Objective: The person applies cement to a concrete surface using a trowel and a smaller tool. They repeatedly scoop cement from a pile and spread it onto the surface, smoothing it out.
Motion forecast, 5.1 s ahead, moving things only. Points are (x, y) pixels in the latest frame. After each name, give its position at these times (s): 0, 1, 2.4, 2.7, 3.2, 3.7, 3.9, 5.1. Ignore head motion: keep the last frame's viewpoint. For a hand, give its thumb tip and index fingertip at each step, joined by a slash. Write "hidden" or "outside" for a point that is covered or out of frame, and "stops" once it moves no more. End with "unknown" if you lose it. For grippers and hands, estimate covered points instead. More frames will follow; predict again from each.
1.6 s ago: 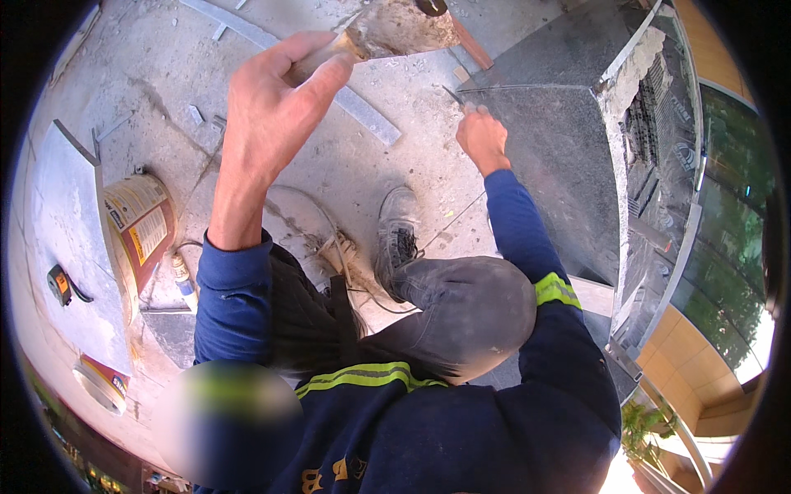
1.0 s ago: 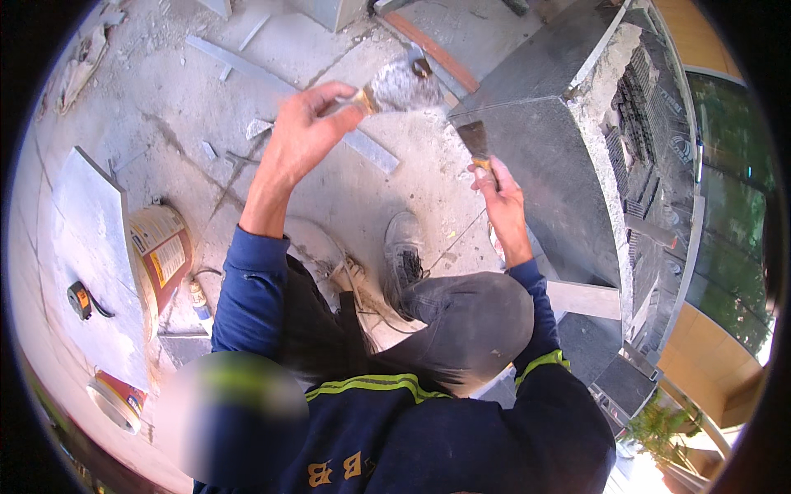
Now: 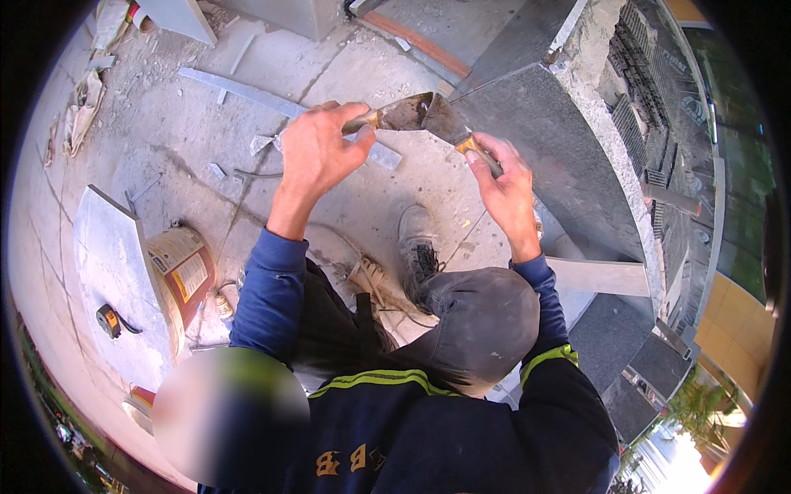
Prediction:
wide putty knife with stained blade: (387, 117) (358, 124) (356, 124) (366, 116) (384, 137) (365, 136) (365, 136) (384, 135)
small putty knife with yellow handle: (461, 140) (462, 125) (463, 135) (461, 147) (461, 140) (465, 125) (463, 121) (434, 156)
left hand: (364, 131)/(361, 111) (335, 140)/(328, 120) (331, 140)/(326, 121) (344, 133)/(342, 115) (360, 144)/(363, 128) (340, 149)/(341, 130) (342, 147)/(343, 131) (362, 145)/(362, 130)
right hand: (474, 155)/(479, 137) (462, 134)/(466, 124) (465, 146)/(471, 137) (463, 166)/(469, 152) (464, 155)/(471, 141) (465, 133)/(470, 123) (464, 131)/(469, 121) (445, 171)/(449, 152)

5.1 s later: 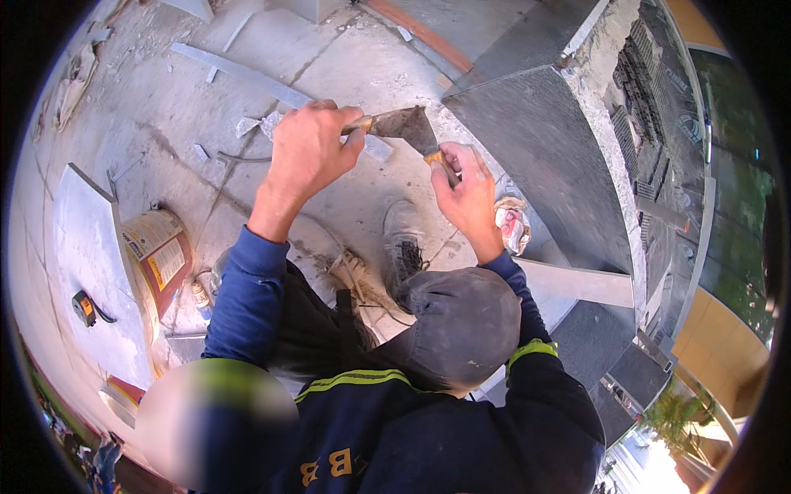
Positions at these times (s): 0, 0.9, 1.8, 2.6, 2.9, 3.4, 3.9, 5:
wide putty knife with stained blade: (381, 125) (365, 129) (362, 129) (360, 129) (361, 129) (357, 127) (412, 169) hidden
small putty knife with yellow handle: (430, 151) (466, 119) (453, 113) (456, 115) (457, 118) (475, 132) (485, 191) (440, 57)
left hand: (356, 133)/(358, 118) (338, 136)/(343, 122) (335, 135)/(339, 119) (334, 137)/(336, 121) (334, 137)/(335, 121) (325, 129)/(329, 112) (372, 164)/(391, 151) (149, 189)/(154, 167)
right hand: (441, 168)/(446, 148) (470, 130)/(477, 119) (445, 131)/(453, 119) (453, 128)/(461, 120) (458, 127)/(466, 121) (474, 135)/(485, 123) (493, 191)/(486, 176) (428, 40)/(434, 42)

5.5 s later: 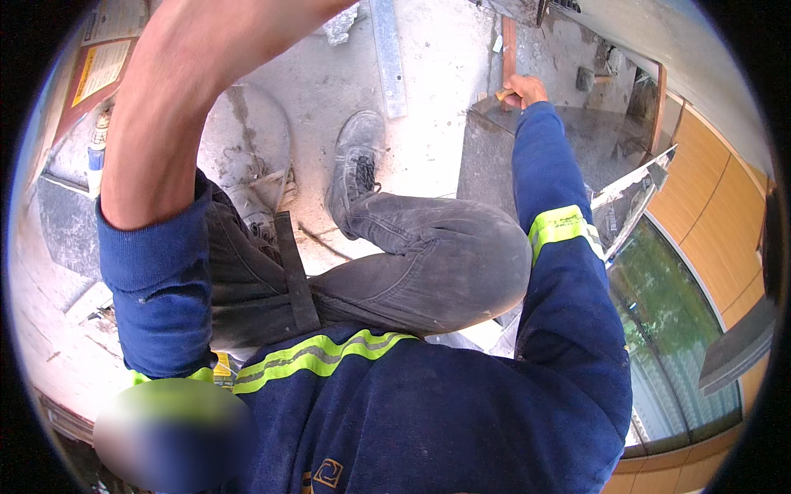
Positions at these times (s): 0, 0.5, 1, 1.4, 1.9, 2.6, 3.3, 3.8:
wide putty knife with stained blade: hidden hidden hidden hidden hidden hidden (526, 31) (544, 1)
small putty knife with yellow handle: (498, 96) (498, 102) (497, 105) (501, 105) (510, 108) (516, 109) (619, 83) (549, 151)
left hand: outside outside outside outside outside outside (493, 17)/(492, 8) (515, 12)/outside
right hand: (506, 82)/(508, 84) (510, 88)/(516, 91) (507, 92)/(513, 94) (514, 93)/(517, 98) (521, 94)/(524, 101) (529, 91)/(532, 97) (648, 111)/(644, 97) (565, 190)/(567, 194)

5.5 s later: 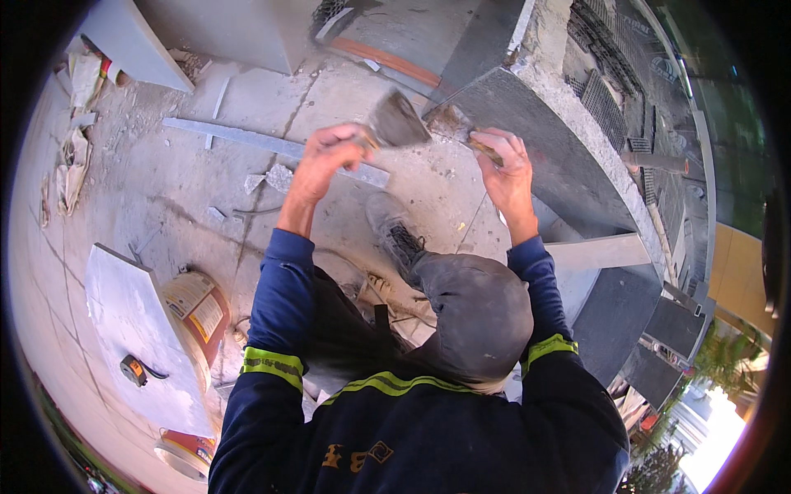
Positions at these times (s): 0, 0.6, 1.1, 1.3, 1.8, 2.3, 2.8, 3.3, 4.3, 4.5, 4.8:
wide putty knife with stained blade: (386, 127) (298, 93) (298, 96) (299, 97) (299, 99) (354, 96) (376, 139) (340, 116) (321, 127) (320, 128) (304, 118)
small putty knife with yellow handle: (466, 135) (433, 157) (440, 176) (437, 167) (431, 149) (405, 113) (434, 139) (445, 147) (432, 136) (434, 142) (420, 133)
left hand: (360, 146)/(371, 141) (287, 121)/(299, 113) (224, 111)/(245, 112) (222, 119)/(242, 118) (294, 130)/(288, 114) (345, 135)/(342, 112) (343, 157)/(355, 143) (314, 142)/(324, 130) (305, 154)/(308, 134) (303, 148)/(305, 132) (292, 149)/(295, 139)
right hand: (481, 155)/(480, 136) (433, 170)/(443, 161) (441, 189)/(448, 178) (436, 184)/(444, 175) (436, 159)/(431, 155) (409, 129)/(405, 121) (451, 156)/(445, 132) (446, 158)/(450, 145) (432, 150)/(437, 140) (436, 152)/(440, 140) (426, 146)/(429, 143)

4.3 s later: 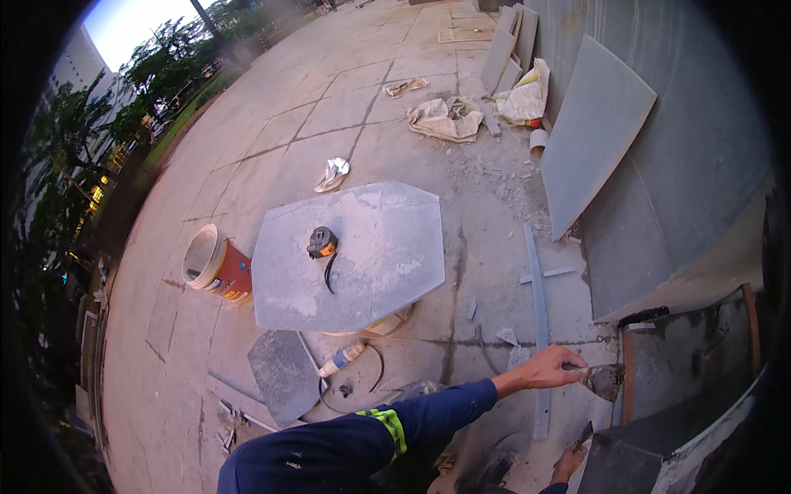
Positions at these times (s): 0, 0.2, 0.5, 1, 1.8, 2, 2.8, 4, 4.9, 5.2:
wide putty knife with stained blade: (592, 378) (590, 378) (586, 357) (594, 360) (592, 360) (592, 360) (593, 360) (594, 359) (596, 361) (596, 365)
small putty knife with yellow handle: (581, 440) (576, 443) (581, 431) (577, 433) (582, 432) (583, 432) (586, 430) (585, 432) (596, 438) (606, 454)
left hand: (572, 378)/(582, 370) (576, 374)/(582, 366) (565, 362)/(568, 357) (575, 362)/(580, 354) (573, 359)/(578, 354) (574, 359)/(578, 354) (575, 359)/(578, 355) (575, 358)/(578, 353) (577, 361)/(581, 353) (578, 365)/(582, 360)
right hand: (569, 447)/(578, 445) (569, 450)/(579, 447) (573, 441)/(576, 441) (580, 435)/(576, 432) (584, 428)/(577, 430) (584, 427)/(579, 430) (587, 426)/(581, 429) (584, 429)/(578, 431) (594, 438)/(588, 440) (600, 460)/(612, 455)

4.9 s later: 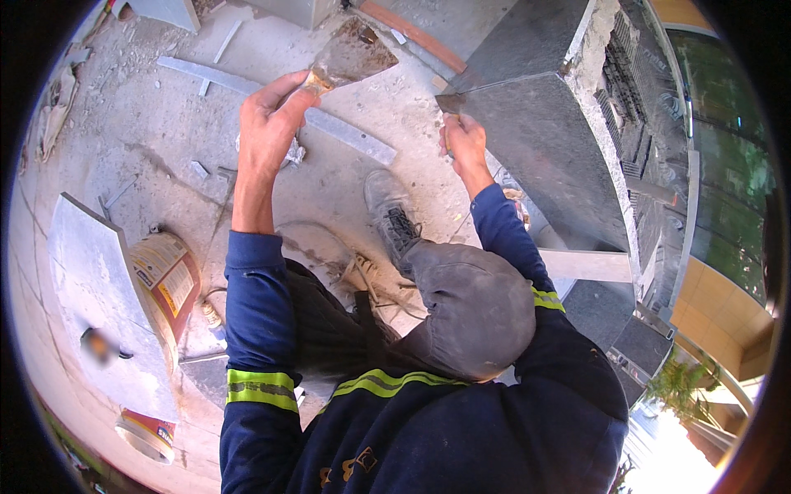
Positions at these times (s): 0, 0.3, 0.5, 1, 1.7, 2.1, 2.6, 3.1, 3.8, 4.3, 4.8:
wide putty knife with stained blade: (335, 67) (338, 71) (373, 100) (332, 57) (328, 59) (324, 63) (377, 82) (354, 62) (349, 68) stops
small putty knife with yellow handle: (447, 114) (477, 121) (510, 121) (465, 73) (456, 105) (443, 100) (511, 122) (466, 108) (454, 115) (474, 120) (456, 121)
left hand: (307, 93)/(309, 79) (312, 96)/(318, 84) (341, 112)/(349, 101) (299, 89)/(320, 73) (294, 88)/(310, 68) (292, 92)/(308, 76) (346, 97)/(356, 92) (320, 89)/(342, 78) (317, 93)/(335, 83) stops
right hand: (446, 115)/(442, 121) (478, 132)/(485, 116) (501, 132)/(501, 104) (480, 95)/(476, 63) (466, 107)/(468, 105) (450, 104)/(453, 99) (514, 142)/(521, 116) (465, 124)/(470, 109) (454, 132)/(455, 121) (475, 141)/(477, 120) (461, 140)/(464, 117)

